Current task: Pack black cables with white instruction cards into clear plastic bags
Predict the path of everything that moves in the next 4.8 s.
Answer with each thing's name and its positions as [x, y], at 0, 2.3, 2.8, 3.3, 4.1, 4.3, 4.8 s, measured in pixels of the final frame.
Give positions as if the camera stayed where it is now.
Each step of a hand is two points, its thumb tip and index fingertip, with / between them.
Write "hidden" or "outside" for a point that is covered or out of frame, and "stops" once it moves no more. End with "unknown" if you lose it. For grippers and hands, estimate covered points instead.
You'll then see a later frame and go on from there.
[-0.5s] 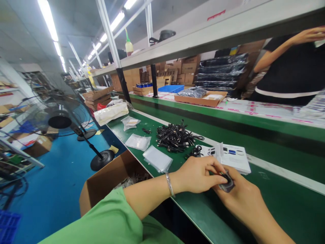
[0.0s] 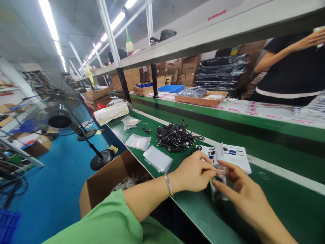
clear plastic bag: hidden [162, 156] [205, 173] [204, 177] [204, 180] [204, 175] [209, 185]
left hand: [217, 176]/[220, 179] [161, 154]/[162, 160] [202, 180]/[202, 183] [206, 182]/[203, 176] [202, 184]/[201, 185] [198, 177]/[197, 177] [204, 183]/[203, 179]

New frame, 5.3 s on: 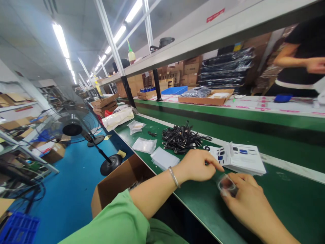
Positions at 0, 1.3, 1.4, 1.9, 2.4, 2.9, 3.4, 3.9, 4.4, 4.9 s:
clear plastic bag: [226, 186] [248, 184] [248, 183] [236, 185] [242, 188] [232, 188] [226, 187] [223, 178] [222, 174] [227, 173]
white instruction card: [219, 155] [223, 159] [226, 165] [218, 178] [215, 177] [215, 178] [221, 180] [217, 174] [217, 172] [227, 172]
left hand: [213, 168]/[224, 174] [218, 160]/[215, 152] [224, 167]/[218, 157] [237, 179]/[224, 168] [226, 171]/[211, 166] [221, 175]/[213, 176] [221, 177]/[216, 182] [218, 174]/[213, 172] [218, 171]/[212, 173] [225, 170]/[220, 178]
right hand: [221, 188]/[220, 187] [226, 172]/[227, 172] [227, 170]/[232, 171] [219, 178]/[226, 182] [223, 174]/[233, 182] [221, 187]/[217, 182] [219, 186]/[210, 174] [220, 180]/[228, 161] [227, 179]/[228, 190] [224, 179]/[221, 186]

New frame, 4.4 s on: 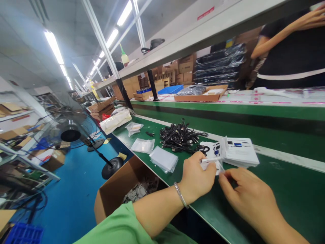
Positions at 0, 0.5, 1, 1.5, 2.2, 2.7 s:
clear plastic bag: [217, 167] [222, 166] [216, 173] [221, 172] [217, 180] [225, 177]
white instruction card: [212, 166] [222, 165] [216, 173] [220, 171] [217, 180] [225, 177]
left hand: [213, 165]/[208, 167] [220, 164]/[216, 172] [217, 183]/[205, 186] [218, 183]/[211, 181] [214, 186]/[207, 171] [194, 156]/[198, 150]
right hand: [222, 172]/[224, 183] [219, 172]/[217, 180] [217, 174]/[219, 178] [219, 173]/[218, 181] [217, 185]/[215, 180] [219, 182]/[219, 178]

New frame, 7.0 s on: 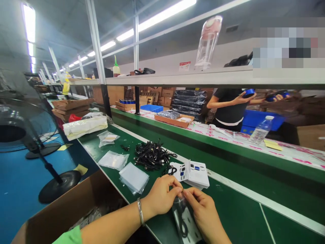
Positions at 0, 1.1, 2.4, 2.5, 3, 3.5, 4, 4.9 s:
clear plastic bag: [185, 218] [183, 207] [179, 218] [179, 223] [121, 206] hidden hidden hidden
white instruction card: [186, 221] [183, 208] [180, 220] [180, 225] [121, 209] hidden hidden hidden
coiled black cable: [182, 218] [183, 207] [175, 220] [175, 223] [116, 206] hidden hidden hidden
clear plastic bag: hidden hidden hidden hidden hidden [138, 177] [138, 176] [174, 195]
left hand: [180, 187]/[183, 193] [179, 183]/[179, 187] [178, 200]/[176, 202] [178, 199]/[176, 204] [132, 193]/[129, 198] [143, 186]/[139, 179] [136, 173]/[135, 180] [175, 199]/[175, 202]
right hand: [183, 186]/[183, 197] [179, 192]/[178, 191] [177, 194]/[178, 206] [178, 196]/[178, 207] [176, 196]/[175, 201] [174, 197]/[175, 203] unknown

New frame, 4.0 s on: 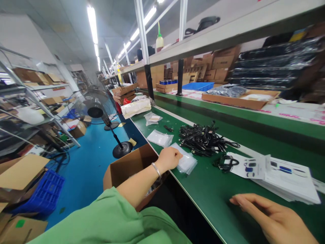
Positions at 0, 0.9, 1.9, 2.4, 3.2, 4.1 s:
clear plastic bag: [184, 159] [236, 193] [237, 194] [242, 194] [240, 205] [250, 204]
left hand: [182, 156]/[181, 162] [239, 198]/[237, 200] [239, 201]/[233, 193] [225, 191]/[236, 186] [245, 218]/[236, 215] [266, 191]/[257, 171]

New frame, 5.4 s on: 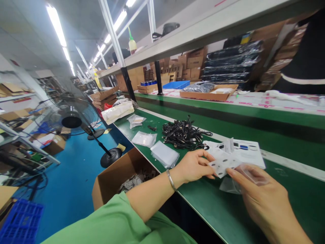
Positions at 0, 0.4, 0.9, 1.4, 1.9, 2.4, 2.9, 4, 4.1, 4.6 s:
clear plastic bag: [242, 179] [239, 180] [236, 180] [235, 180] [227, 184] [223, 177] [222, 180] [226, 179] [225, 180] [223, 182]
white instruction card: [224, 164] [215, 173] [218, 167] [208, 176] [215, 171] [217, 169] [220, 177] [222, 176] [220, 177] [220, 181]
left hand: [229, 178]/[213, 164] [229, 174]/[218, 167] [225, 179]/[216, 157] [224, 172]/[207, 167] [213, 165]/[209, 167] [223, 167]/[215, 169] [221, 169]/[217, 179] [223, 173]/[217, 183] [222, 176]/[212, 184] [234, 179]/[218, 181]
right hand: [226, 167]/[236, 168] [220, 171]/[226, 173] [221, 170]/[228, 171] [215, 173]/[221, 175] [218, 180]/[215, 172] [216, 177]/[211, 165] [216, 181]/[213, 171] [222, 179]/[217, 168] [220, 179]/[215, 169] [218, 180]/[212, 171]

